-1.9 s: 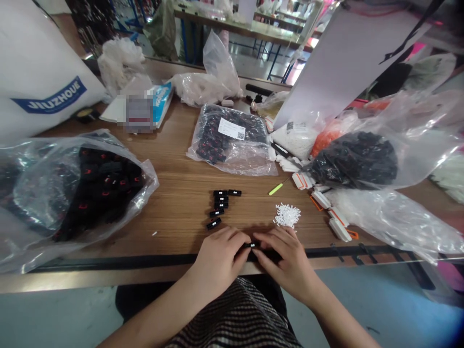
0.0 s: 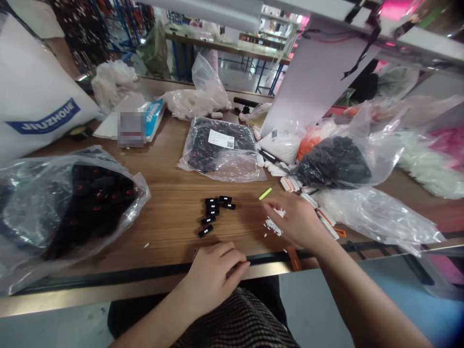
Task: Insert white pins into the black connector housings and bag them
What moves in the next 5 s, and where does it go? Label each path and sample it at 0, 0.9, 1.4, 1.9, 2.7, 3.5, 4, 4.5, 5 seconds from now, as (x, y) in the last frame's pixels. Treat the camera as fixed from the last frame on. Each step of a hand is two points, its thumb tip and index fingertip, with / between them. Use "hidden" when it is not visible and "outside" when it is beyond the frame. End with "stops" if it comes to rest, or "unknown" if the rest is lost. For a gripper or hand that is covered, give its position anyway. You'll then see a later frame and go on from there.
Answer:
clear labeled bag of black housings: (220, 149) (220, 146) (218, 144) (214, 142) (214, 146) (217, 150) stops
black connector housing: hidden hidden hidden hidden hidden hidden hidden (253, 200) (250, 240)
handful of black connector housings: hidden hidden hidden hidden (216, 171) (242, 182) (245, 177) (253, 180) (253, 180)
left hand: (278, 266)/(280, 271) (224, 149)/(226, 154) (221, 147)/(222, 151) (221, 148)/(223, 152) (223, 153)/(224, 157) (223, 155)/(224, 157) (223, 155)/(224, 157) (224, 154)/(222, 152) (269, 251)/(285, 241)
right hand: (303, 202)/(299, 205) (260, 156)/(258, 151) (242, 148)/(243, 149) unknown

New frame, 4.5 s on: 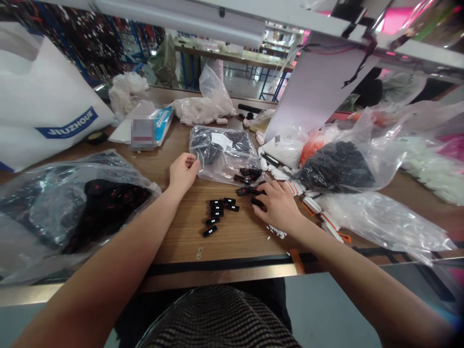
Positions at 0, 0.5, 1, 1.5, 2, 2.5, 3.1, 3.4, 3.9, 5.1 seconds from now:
black connector housing: (257, 202) (254, 240) (249, 251) (249, 249) (250, 250) (248, 252) (245, 253) (250, 248) stops
small white pin: hidden hidden hidden hidden hidden hidden hidden (289, 253) (287, 251) (251, 250)
left hand: (230, 157)/(228, 155) (272, 252)/(288, 241) (273, 252)/(289, 246) (276, 251)/(288, 248) (275, 253)/(282, 249) stops
right hand: (289, 201)/(291, 201) (285, 238)/(295, 251) (292, 247)/(291, 252) (308, 237)/(305, 238) (297, 241)/(297, 245) (286, 249)/(286, 254) (290, 255)/(283, 253) (326, 249)/(324, 249) (327, 253)/(323, 251) (290, 249)/(288, 255)

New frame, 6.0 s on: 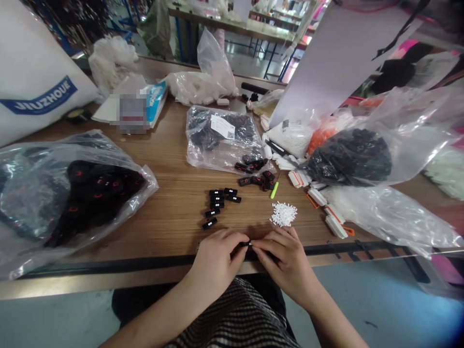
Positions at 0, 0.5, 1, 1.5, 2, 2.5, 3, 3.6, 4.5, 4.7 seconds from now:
black connector housing: (248, 244) (249, 244) (250, 243) (230, 209) stops
black connector housing: hidden (255, 181) (255, 181) (255, 181) (255, 183) (251, 241) (250, 242) (248, 243) stops
small white pin: hidden hidden hidden hidden hidden hidden hidden (290, 225) (248, 250) (249, 246)
left hand: (276, 246)/(283, 243) (275, 247)/(283, 243) (275, 245)/(283, 241) (281, 252)/(284, 254) (279, 250)/(281, 253) (280, 247)/(287, 235) (281, 247)/(287, 242) (277, 247)/(280, 243) (274, 248)/(279, 247) (274, 247)/(278, 247)
right hand: (292, 246)/(285, 247) (292, 248)/(285, 247) (290, 244)/(287, 237) (276, 204)/(274, 202) (292, 182)/(287, 179) (289, 243)/(287, 239) (331, 225)/(328, 225) (327, 226)/(327, 231) (289, 245)/(284, 250) (289, 246)/(283, 246)

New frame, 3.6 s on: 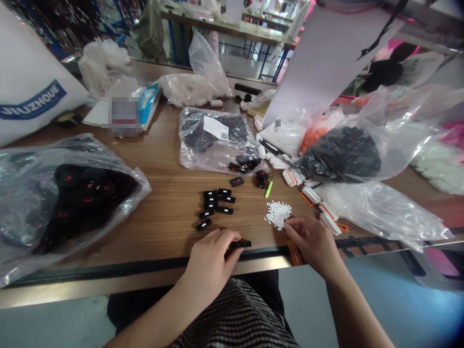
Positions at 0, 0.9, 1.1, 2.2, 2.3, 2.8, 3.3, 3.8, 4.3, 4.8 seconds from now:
small white pin: (285, 224) (241, 251) (242, 247) hidden hidden hidden hidden hidden hidden hidden
small white pin: hidden hidden hidden hidden hidden hidden (284, 228) (258, 241) (243, 247) hidden
right hand: (321, 224)/(321, 229) (282, 245)/(277, 249) (283, 245)/(277, 246) (318, 232)/(320, 239) (319, 234)/(321, 241) (320, 230)/(319, 231) (324, 230)/(320, 230) (298, 240)/(297, 244) (283, 244)/(280, 249) (284, 247)/(277, 239)

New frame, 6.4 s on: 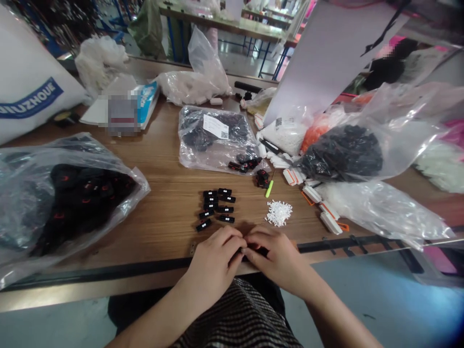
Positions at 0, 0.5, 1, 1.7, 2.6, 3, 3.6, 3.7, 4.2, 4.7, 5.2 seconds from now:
small white pin: hidden (280, 232) (285, 234) (251, 247) (245, 250) hidden hidden hidden hidden hidden hidden
small white pin: hidden hidden hidden hidden hidden hidden hidden (285, 222) (277, 233) (246, 248) hidden
right hand: (279, 247)/(276, 251) (322, 232)/(320, 233) (325, 230)/(324, 239) (291, 247)/(289, 252) (285, 247)/(280, 251) (285, 252)/(272, 250) (326, 221)/(323, 223) (324, 221)/(322, 224) (314, 230)/(313, 235) (287, 244)/(284, 250) (288, 252)/(279, 250)

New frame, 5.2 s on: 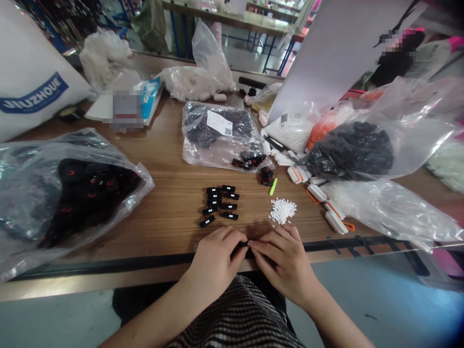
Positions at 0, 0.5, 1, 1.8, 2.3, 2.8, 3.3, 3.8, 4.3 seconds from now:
black connector housing: (246, 245) (247, 240) (228, 223) stops
black connector housing: hidden hidden hidden (254, 229) (253, 245) (259, 247) (258, 243) stops
left hand: (275, 245)/(280, 244) (275, 245)/(281, 242) (279, 255)/(277, 263) (276, 250)/(290, 247) (278, 249)/(290, 243) (283, 252)/(291, 247) (285, 249)/(292, 242) stops
right hand: (292, 249)/(282, 247) (286, 239)/(283, 237) (280, 216)/(274, 212) (294, 233)/(289, 228) (294, 243)/(287, 240) (296, 252)/(287, 245) (329, 220)/(326, 221) (337, 224)/(333, 223) (335, 228)/(335, 232)

